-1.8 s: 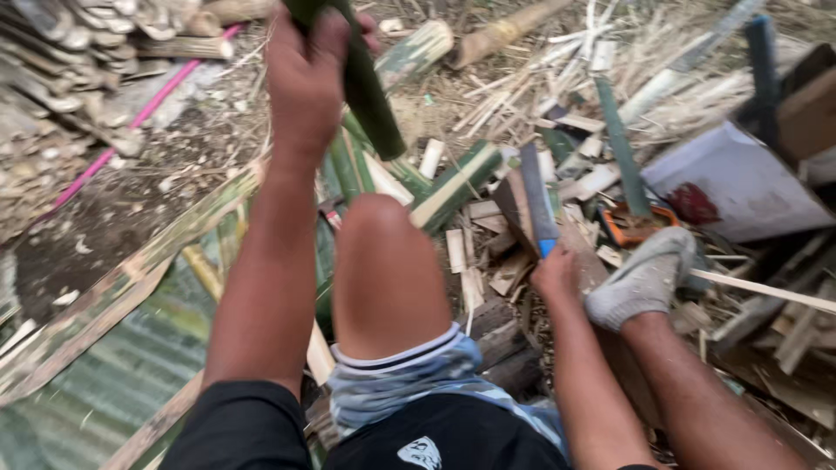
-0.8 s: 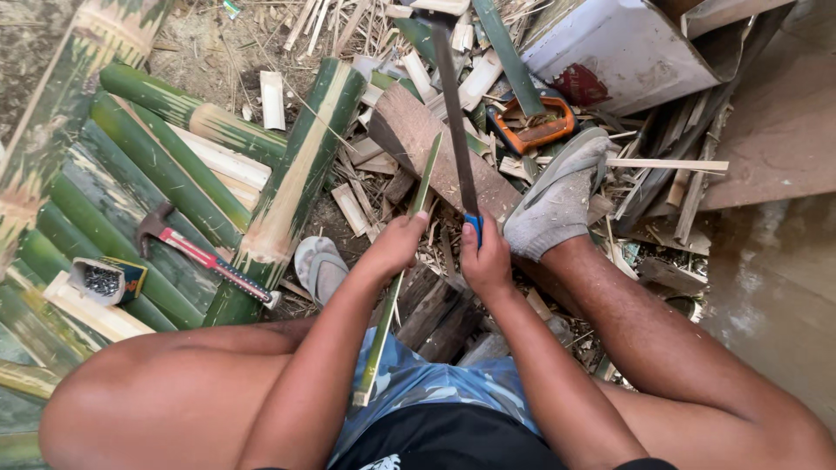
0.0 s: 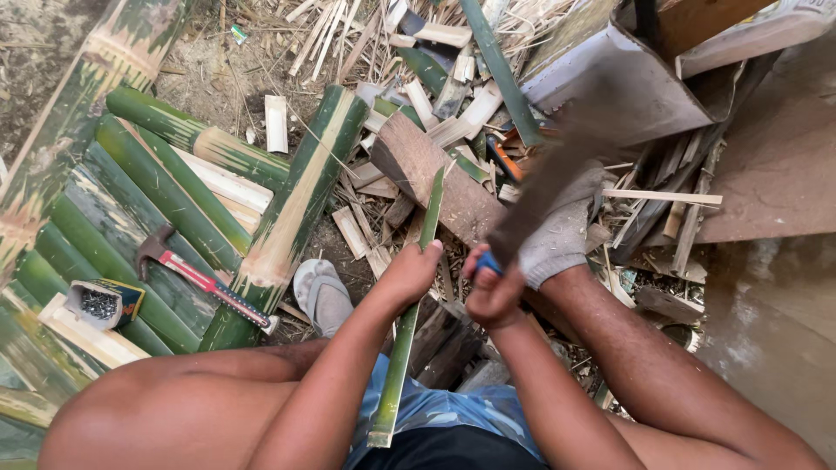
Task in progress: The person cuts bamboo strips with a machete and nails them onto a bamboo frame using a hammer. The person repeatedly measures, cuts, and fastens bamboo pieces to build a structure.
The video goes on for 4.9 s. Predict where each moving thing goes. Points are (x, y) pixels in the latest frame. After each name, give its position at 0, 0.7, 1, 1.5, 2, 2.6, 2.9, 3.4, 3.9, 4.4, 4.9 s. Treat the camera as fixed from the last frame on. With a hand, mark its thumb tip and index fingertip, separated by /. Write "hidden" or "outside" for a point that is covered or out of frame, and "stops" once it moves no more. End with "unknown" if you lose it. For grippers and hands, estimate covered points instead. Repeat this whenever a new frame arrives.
machete with blue handle: (542, 189) (452, 187) (514, 203) (461, 201) (450, 186) (463, 170) (451, 196) (455, 192) (450, 186) (429, 197) (340, 155)
long pointed green bamboo strip: (411, 300) (412, 319) (415, 316) (402, 314) (403, 313) (406, 312) (404, 312) (412, 311) (408, 305) (244, 245) (238, 214)
left hand: (437, 241)/(429, 261) (444, 262)/(417, 264) (441, 256)/(420, 264) (435, 270)/(408, 264) (434, 277)/(407, 267) (435, 280)/(407, 265) (434, 281)/(408, 268) (436, 283)/(405, 267) (432, 290)/(398, 249) (249, 219)/(212, 226) (234, 198)/(236, 188)
right hand: (484, 272)/(480, 252) (462, 246)/(465, 247) (477, 263)/(474, 248) (463, 253)/(474, 246) (457, 254)/(469, 254) (461, 251)/(462, 255) (456, 248)/(464, 255) (457, 254)/(464, 258) (460, 253)/(463, 258) (438, 258)/(448, 254) (365, 222)/(377, 207)

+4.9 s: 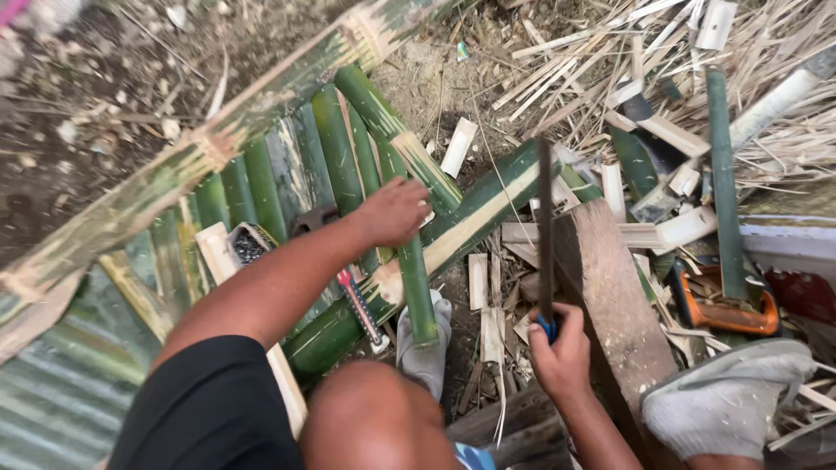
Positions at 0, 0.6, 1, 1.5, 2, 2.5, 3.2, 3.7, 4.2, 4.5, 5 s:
machete with blue handle: (545, 242) (524, 236) (538, 254) (486, 239) (533, 191) (711, 338) (625, 340) (720, 389) (701, 330) (634, 319) (635, 323)
long pointed green bamboo strip: (408, 235) (403, 220) (407, 223) (408, 226) (407, 218) (528, 250) (626, 318) (618, 321) (736, 344) (638, 332) (640, 329)
left hand: (413, 219)/(419, 210) (424, 223)/(416, 220) (423, 212)/(417, 209) (426, 215)/(419, 214) (424, 209)/(417, 208) (520, 237)/(492, 225) (568, 371)/(552, 335) (566, 372)/(556, 359) (592, 403)/(584, 371) (566, 392)/(552, 363) (562, 377)/(549, 356)
right hand: (536, 326)/(551, 313) (539, 293)/(548, 292) (586, 272)/(598, 267) (555, 217)/(554, 213) (592, 189)/(593, 185) (689, 448)/(689, 445) (596, 426)/(607, 424) (634, 433)/(649, 428) (622, 419)/(644, 415) (597, 392)/(606, 400) (599, 404)/(615, 397)

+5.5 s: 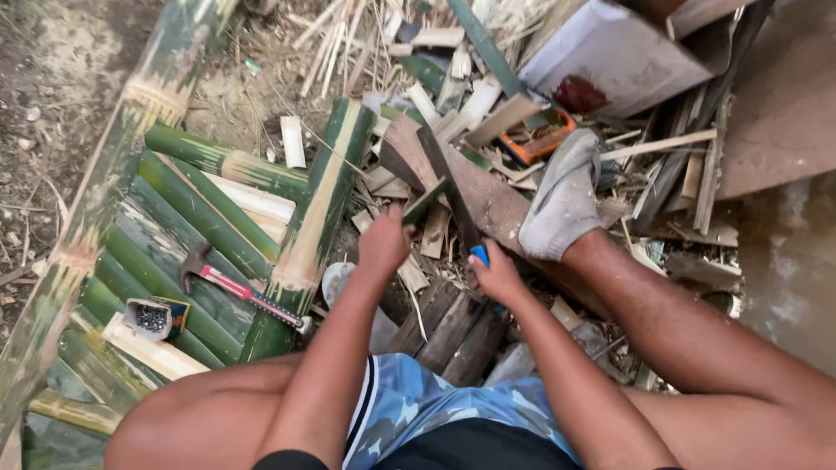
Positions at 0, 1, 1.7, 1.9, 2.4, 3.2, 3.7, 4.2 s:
machete with blue handle: (451, 193) (509, 115) (437, 177) (453, 131) (452, 151) (446, 185) (441, 192) (444, 191)
long pointed green bamboo strip: (408, 217) (381, 189) (379, 186) (384, 189) (384, 192) (385, 193) (382, 200) (389, 207)
left hand: (408, 231)/(395, 219) (390, 203)/(389, 202) (391, 202)/(388, 198) (392, 206)/(388, 201) (391, 208)/(390, 199) (391, 210)/(386, 202) (388, 213)/(385, 205) (388, 219)/(384, 211)
right hand: (472, 258)/(478, 245) (486, 238)/(493, 225) (459, 246)/(473, 244) (467, 235)/(475, 230) (465, 238)/(477, 230) (459, 247)/(473, 238) (454, 248)/(469, 246) (453, 248)/(462, 250)

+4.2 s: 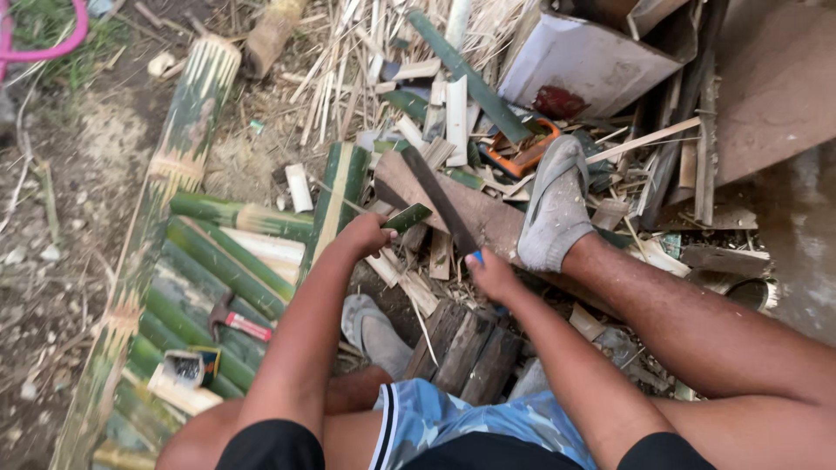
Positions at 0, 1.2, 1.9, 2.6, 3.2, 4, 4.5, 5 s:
machete with blue handle: (440, 202) (325, 183) stops
long pointed green bamboo strip: (385, 226) (224, 240) (233, 237) (236, 243) (170, 265) stops
claw hammer with red and blue handle: (264, 334) (264, 334) (264, 334) (264, 334) (254, 305) (278, 253) (269, 222) (256, 232)
left hand: (395, 236)/(391, 229) (283, 248)/(246, 234) (279, 241)/(243, 228) (276, 247)/(238, 226) (188, 359)/(185, 359) (181, 335)/(177, 336) (215, 236)/(204, 235) (231, 238)/(227, 236)
right hand: (464, 256)/(476, 257) (307, 267)/(288, 250) (296, 276)/(281, 241) (295, 253)/(282, 240) (286, 317)/(289, 299) (304, 267)/(311, 266) (291, 237)/(319, 244) (280, 244)/(304, 245)

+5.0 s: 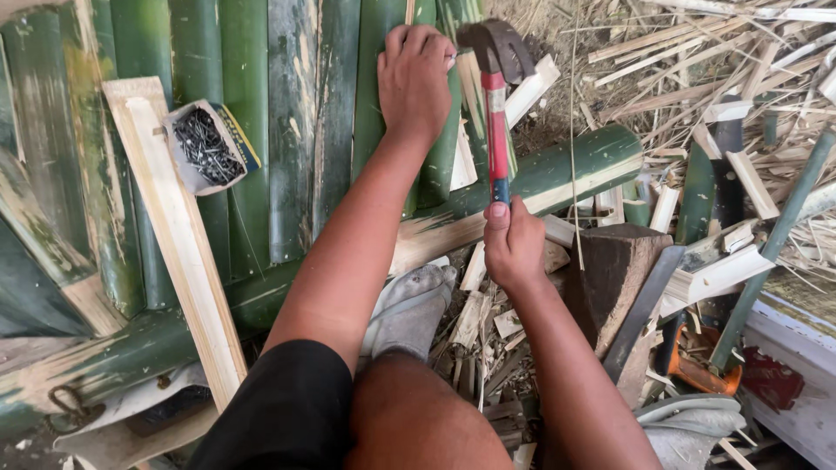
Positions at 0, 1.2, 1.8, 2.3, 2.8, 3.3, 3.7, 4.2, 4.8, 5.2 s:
claw hammer with red and blue handle: (496, 141) (532, 129) (496, 123) (526, 148) (476, 146) (388, 232) (523, 259) (516, 274) (501, 265) (514, 255)
left hand: (447, 57)/(450, 50) (466, 128)/(454, 86) (463, 128)/(451, 87) (468, 135)/(429, 76) (403, 174)/(388, 136) (233, 158)/(230, 149) (210, 155)/(196, 151) (434, 206)/(440, 194) (443, 214)/(445, 205) (443, 212)/(444, 208)
right hand: (497, 201)/(494, 212) (515, 194)/(509, 205) (511, 193)/(513, 209) (509, 204)/(503, 213) (492, 204)/(495, 219) (420, 281)/(420, 301) (532, 321)/(531, 322) (528, 336)/(536, 344) (517, 335)/(523, 339) (525, 326)/(534, 340)

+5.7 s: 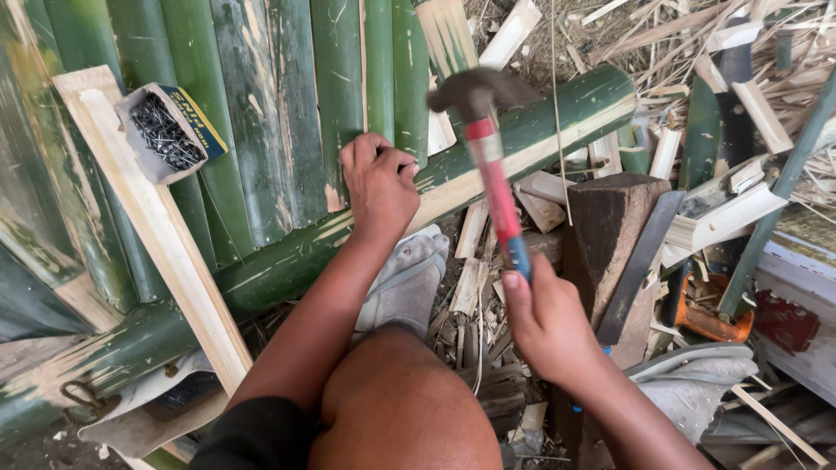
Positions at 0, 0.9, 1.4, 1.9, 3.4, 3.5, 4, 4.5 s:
machete with blue handle: (640, 270) (640, 270) (640, 270) (640, 270) (640, 270) (710, 341) (682, 357) (756, 395)
claw hammer with red and blue handle: (498, 189) (480, 209) (492, 207) (447, 223) (320, 134) stops
short green bamboo piece: hidden hidden hidden hidden (521, 189) (482, 177) (564, 238) (655, 365)
left hand: (412, 176)/(409, 170) (384, 170)/(394, 137) (379, 171)/(388, 139) (364, 161)/(362, 135) (490, 222)/(501, 214) (463, 203)/(472, 192) (544, 287)/(545, 257) (638, 391)/(624, 360)
right hand: (503, 270)/(517, 284) (506, 282)/(517, 305) (502, 290)/(520, 300) (486, 293)/(504, 298) (554, 342)/(583, 320) (562, 357)/(593, 343) (576, 382)/(602, 377) (601, 395)/(627, 384)

